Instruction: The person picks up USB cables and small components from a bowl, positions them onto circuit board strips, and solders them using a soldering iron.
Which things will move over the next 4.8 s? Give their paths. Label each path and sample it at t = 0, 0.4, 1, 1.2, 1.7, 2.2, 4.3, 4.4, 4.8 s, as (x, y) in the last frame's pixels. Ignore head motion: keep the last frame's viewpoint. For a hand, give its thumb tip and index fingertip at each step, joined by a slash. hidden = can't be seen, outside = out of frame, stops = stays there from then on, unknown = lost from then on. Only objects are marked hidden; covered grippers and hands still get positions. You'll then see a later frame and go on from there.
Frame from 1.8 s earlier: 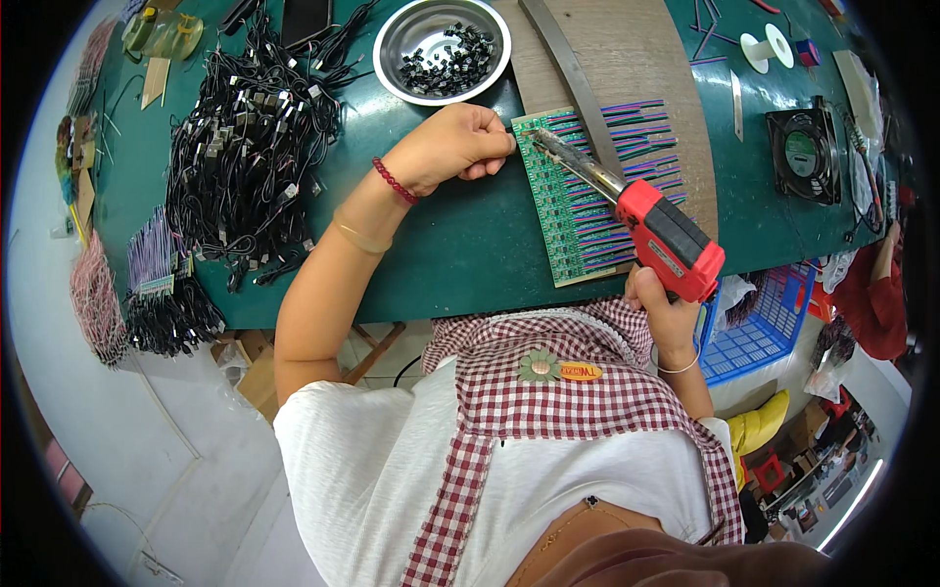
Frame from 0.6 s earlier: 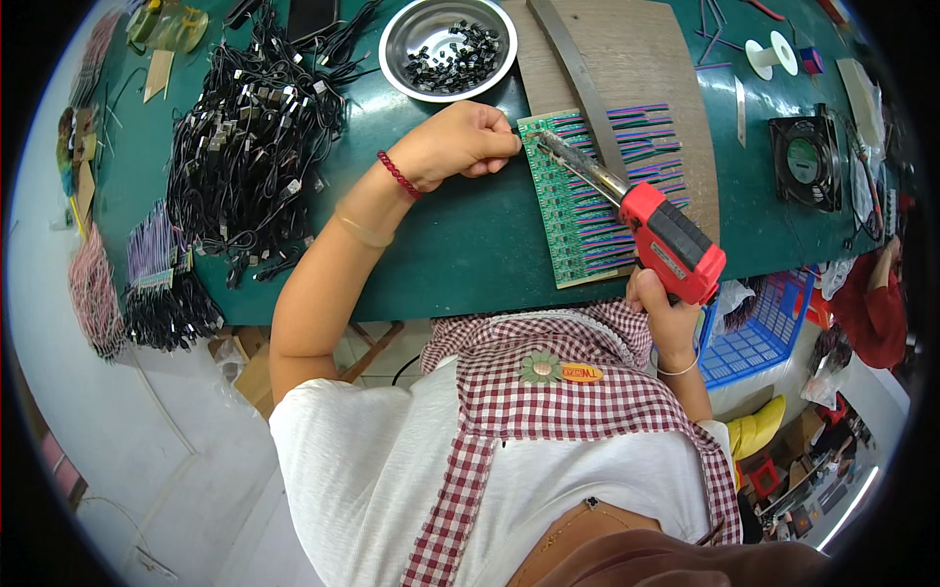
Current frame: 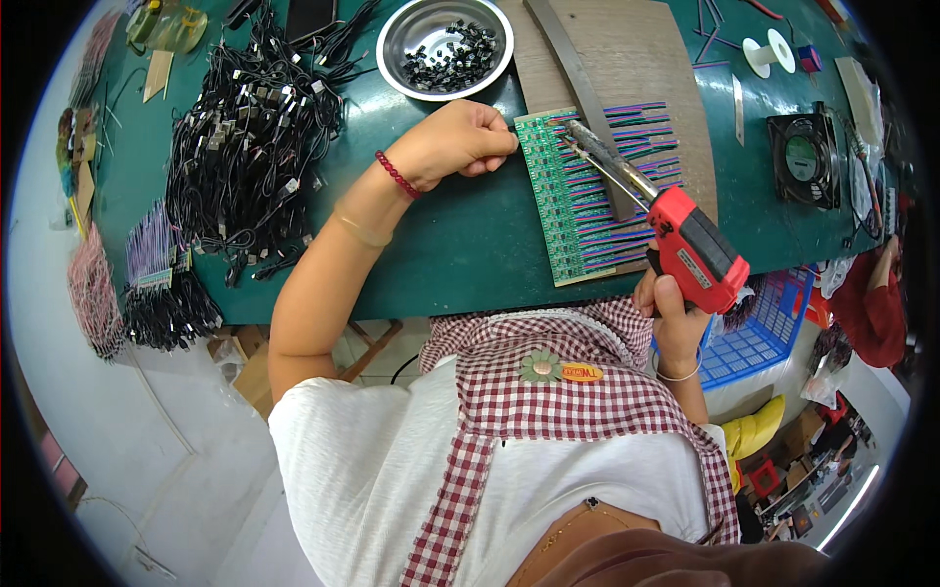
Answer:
red soldering gun: (677, 227) (695, 230) (713, 224) (721, 226) (720, 208) (666, 215) (648, 240) stops
small black component: hidden hidden hidden (466, 56) (551, 137) (614, 282) (522, 152) stops
left hand: (516, 143)/(498, 151) (473, 102)/(464, 105) (467, 66)/(454, 62) (459, 60)/(449, 55) (532, 137)/(532, 131) (603, 285)/(600, 269) (518, 152)/(508, 158) stops

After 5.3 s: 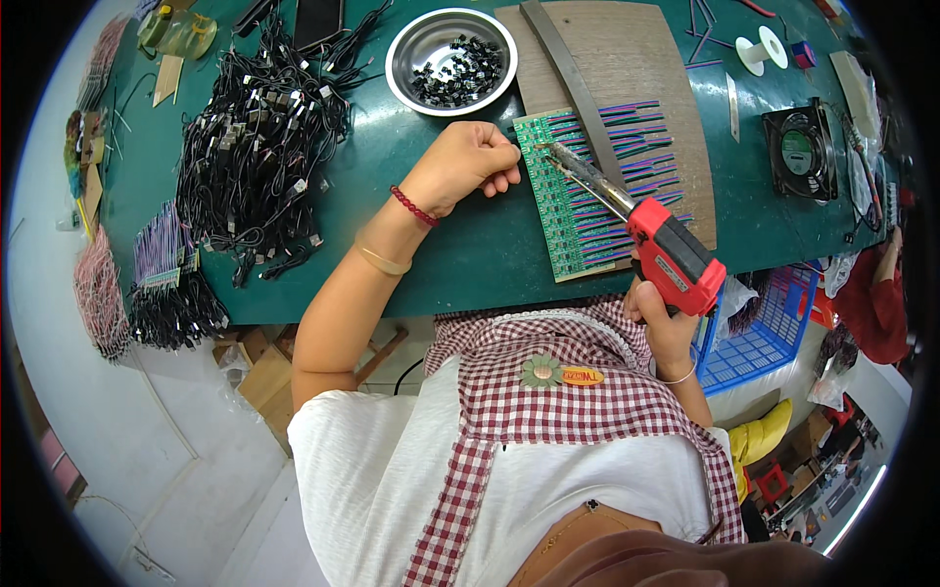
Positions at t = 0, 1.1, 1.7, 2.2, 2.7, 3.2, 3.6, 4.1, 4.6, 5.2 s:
red soldering gun: (656, 238) (714, 230) (686, 206) (671, 202) (644, 214) (678, 240) (651, 246) (650, 245) (646, 251) (656, 251)
small black component: hidden hidden (616, 269) (610, 278) (595, 271) (523, 167) stops
right hand: (635, 286)/(639, 271) (690, 276)/(683, 241) (629, 269)/(652, 217) (617, 271)/(620, 260) (599, 278)/(603, 267) (654, 286)/(661, 263) (637, 292)/(640, 264) (636, 290)/(637, 287) (623, 301)/(630, 278) (632, 303)/(635, 279)

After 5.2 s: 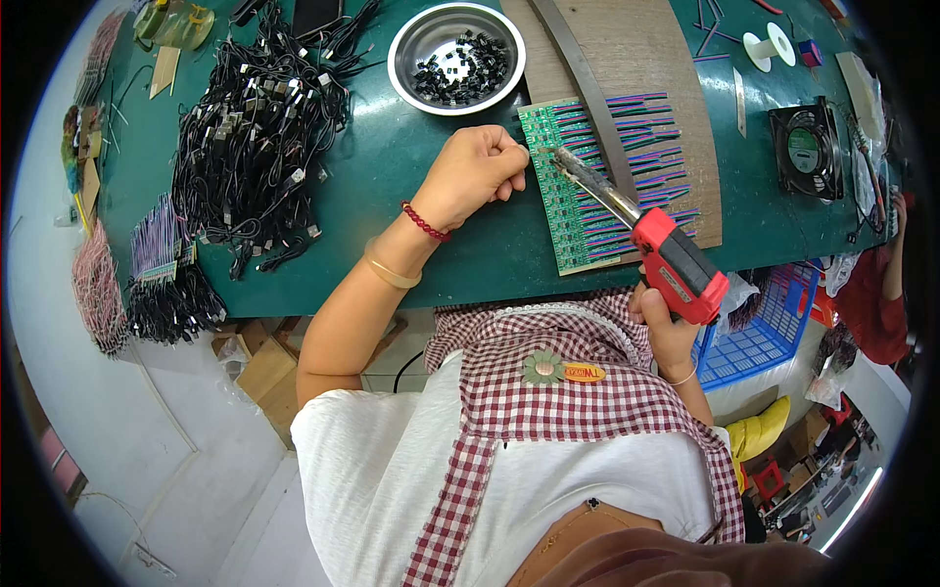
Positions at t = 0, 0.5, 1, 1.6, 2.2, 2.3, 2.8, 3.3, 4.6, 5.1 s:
red soldering gun: (661, 245) (653, 246) (654, 247) (666, 242) (867, 307) (864, 306) (845, 276) (805, 279) (653, 260) (657, 261)
right hand: (636, 297)/(640, 273) (636, 293)/(637, 290) (640, 288)/(640, 286) (646, 288)/(650, 267) (842, 311)/(846, 282) (847, 289)/(849, 273) (829, 263)/(825, 261) (773, 303)/(780, 267) (628, 304)/(623, 302) (634, 304)/(630, 280)

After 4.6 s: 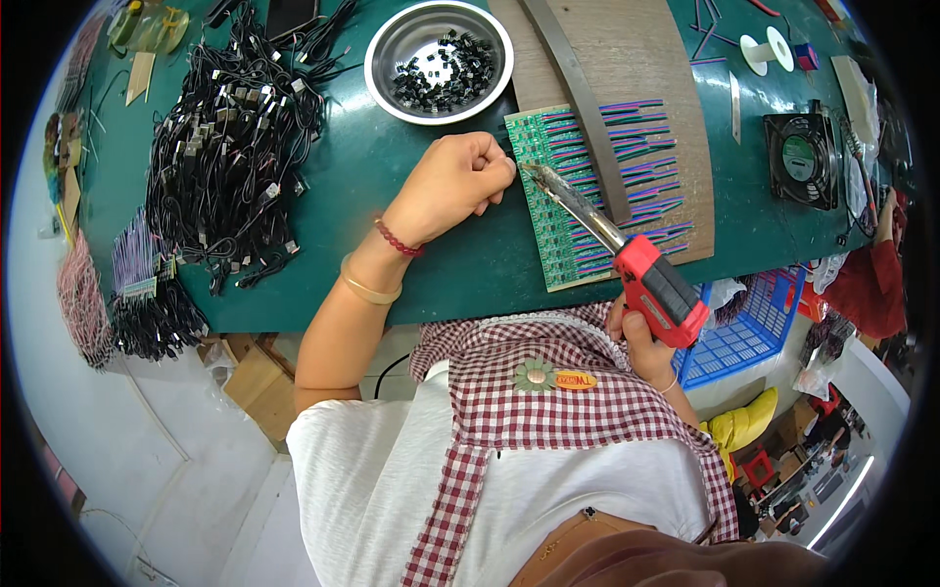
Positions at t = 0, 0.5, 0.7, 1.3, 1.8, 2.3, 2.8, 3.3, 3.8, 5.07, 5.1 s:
red soldering gun: (643, 270) (648, 273) (650, 272) (642, 275) (655, 275) (658, 274) (701, 266) (729, 261) (737, 260) (708, 251) (705, 252)
small black component: hidden hidden hidden hidden hidden hidden hidden hidden (454, 71) (517, 182) (518, 181)
left hand: (511, 169)/(501, 180) (513, 168)/(503, 177) (512, 169)/(502, 180) (512, 170)/(503, 179) (512, 169)/(504, 178) (510, 168)/(502, 178) (456, 74)/(445, 62) (463, 80)/(453, 73) (448, 69)/(446, 62) (516, 190)/(511, 199) (514, 184)/(509, 192)
right hand: (617, 315)/(613, 313) (624, 317)/(620, 291) (625, 316)/(621, 312) (615, 318)/(616, 296) (627, 322)/(627, 280) (631, 319)/(631, 278) (682, 308)/(668, 270) (710, 302)/(693, 263) (718, 300)/(698, 261) (666, 286)/(671, 248) (669, 290)/(670, 252)

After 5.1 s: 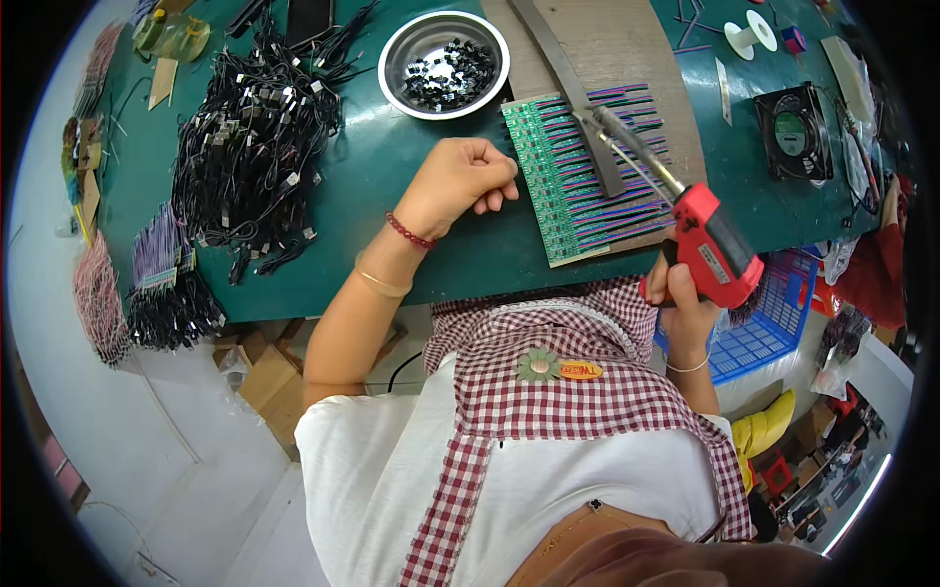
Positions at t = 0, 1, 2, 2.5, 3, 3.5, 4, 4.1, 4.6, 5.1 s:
red soldering gun: (701, 225) (644, 250) (643, 257) (643, 261) (642, 262) (662, 257) (686, 251) (691, 257) (712, 246) (701, 214)
right hand: (668, 263)/(667, 228) (621, 289)/(628, 268) (617, 298)/(621, 284) (617, 300)/(621, 289) (615, 300)/(619, 288) (633, 293)/(634, 284) (658, 289)/(659, 253) (661, 292)/(662, 254) (681, 278)/(681, 243) (650, 261)/(664, 221)

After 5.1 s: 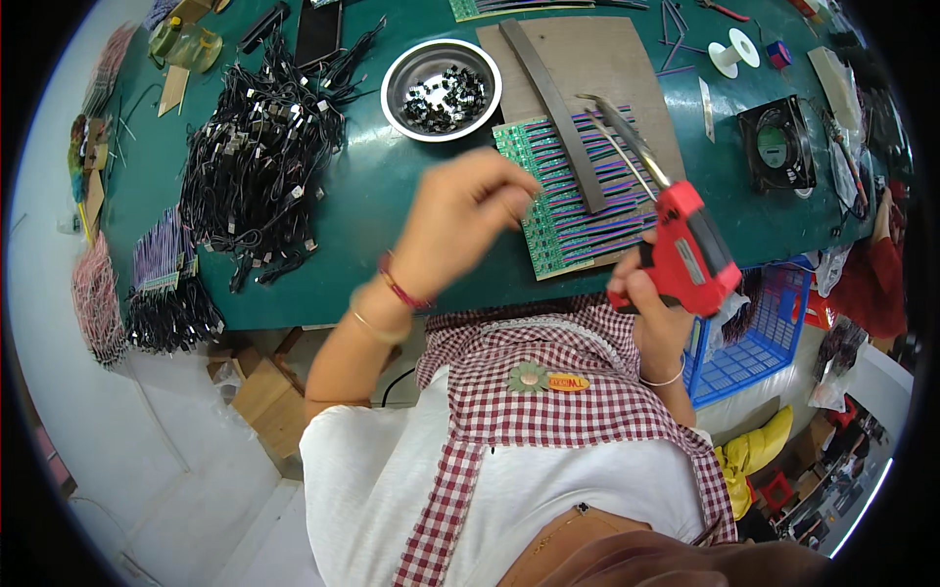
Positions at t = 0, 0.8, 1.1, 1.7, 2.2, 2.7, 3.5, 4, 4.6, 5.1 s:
red soldering gun: (681, 226) (627, 220) (601, 228) (647, 272) (627, 275) (627, 282) (644, 279) (653, 281) (682, 272) (658, 226)
small black component: (535, 198) (577, 271) (563, 276) (511, 193) stops
small black component: hidden hidden hidden hidden hidden hidden hidden hidden (467, 93) (566, 260)
left hand: (519, 191)/(525, 187) (566, 280)/(565, 268) (552, 279)/(547, 275) (509, 195)/(500, 203) (508, 193)/(500, 202) (508, 194)/(500, 203) (511, 193)/(501, 201) (508, 193)/(500, 205) (462, 99)/(452, 92) (555, 251)/(547, 253)
right hand: (632, 273)/(646, 234) (582, 278)/(595, 253) (572, 284)/(582, 256) (626, 310)/(630, 278) (604, 316)/(609, 304) (602, 322)/(607, 311) (615, 320)/(615, 316) (622, 316)/(623, 304) (654, 305)/(652, 273) (607, 285)/(625, 242)

